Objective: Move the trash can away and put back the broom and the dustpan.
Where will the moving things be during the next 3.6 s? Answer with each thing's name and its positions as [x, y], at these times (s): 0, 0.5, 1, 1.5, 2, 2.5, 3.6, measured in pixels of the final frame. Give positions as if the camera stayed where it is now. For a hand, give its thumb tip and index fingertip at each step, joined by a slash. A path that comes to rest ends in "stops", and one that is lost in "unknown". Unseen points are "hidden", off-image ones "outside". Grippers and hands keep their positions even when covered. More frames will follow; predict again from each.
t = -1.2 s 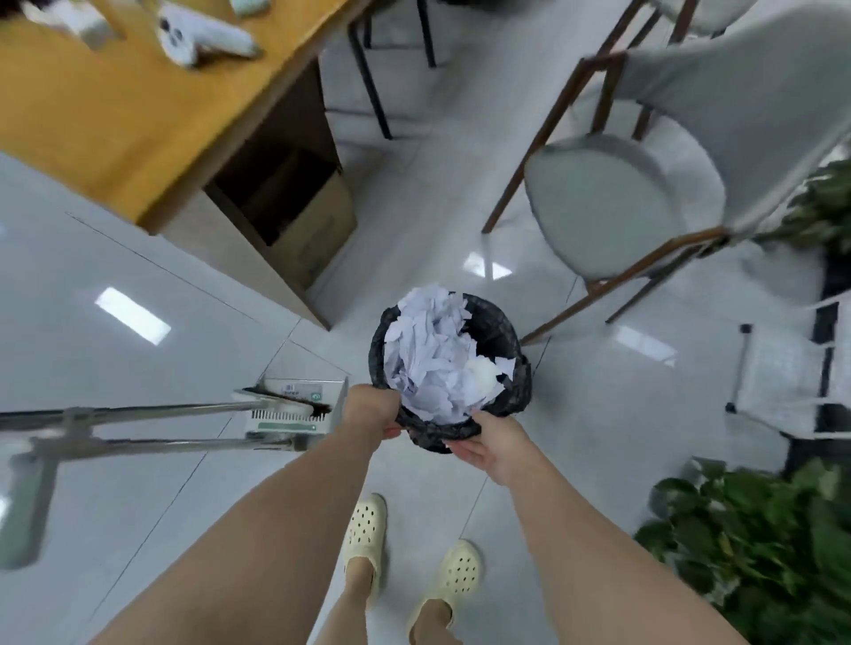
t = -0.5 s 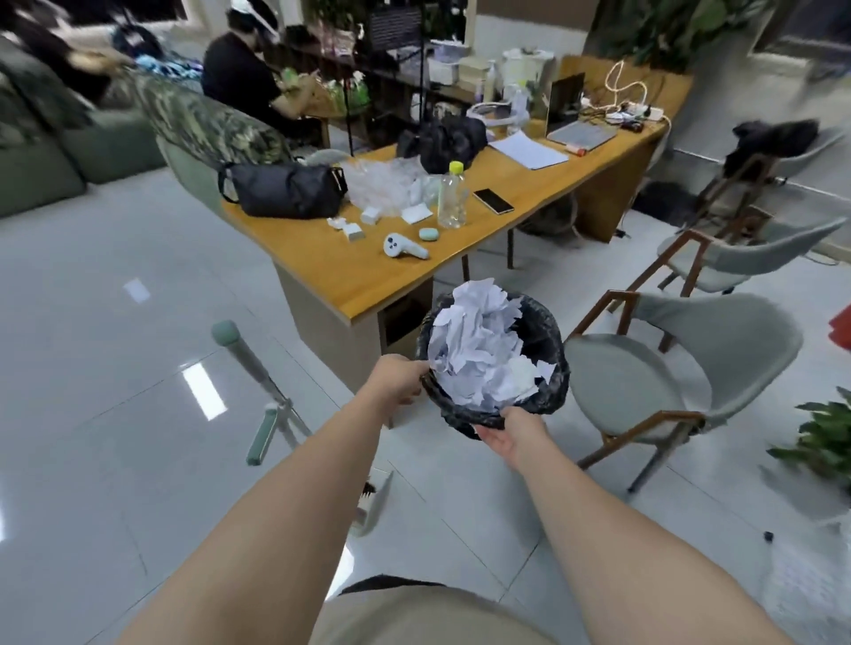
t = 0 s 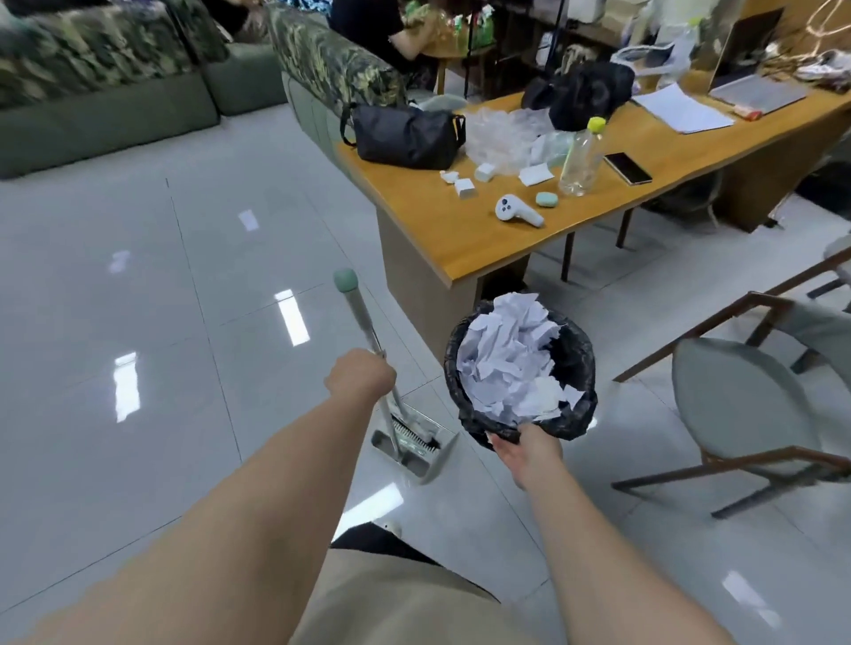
black-lined trash can with paper scraps: [520, 371] [492, 416] outside outside outside outside outside
broom and dustpan set: [395, 412] [401, 417] [432, 461] outside outside outside outside
left hand: [379, 371]/[371, 374] [381, 368]/[380, 366] [428, 462]/[421, 469] outside outside outside outside
right hand: [511, 429]/[511, 421] [456, 463]/[464, 460] [423, 644]/[428, 642] outside outside outside outside

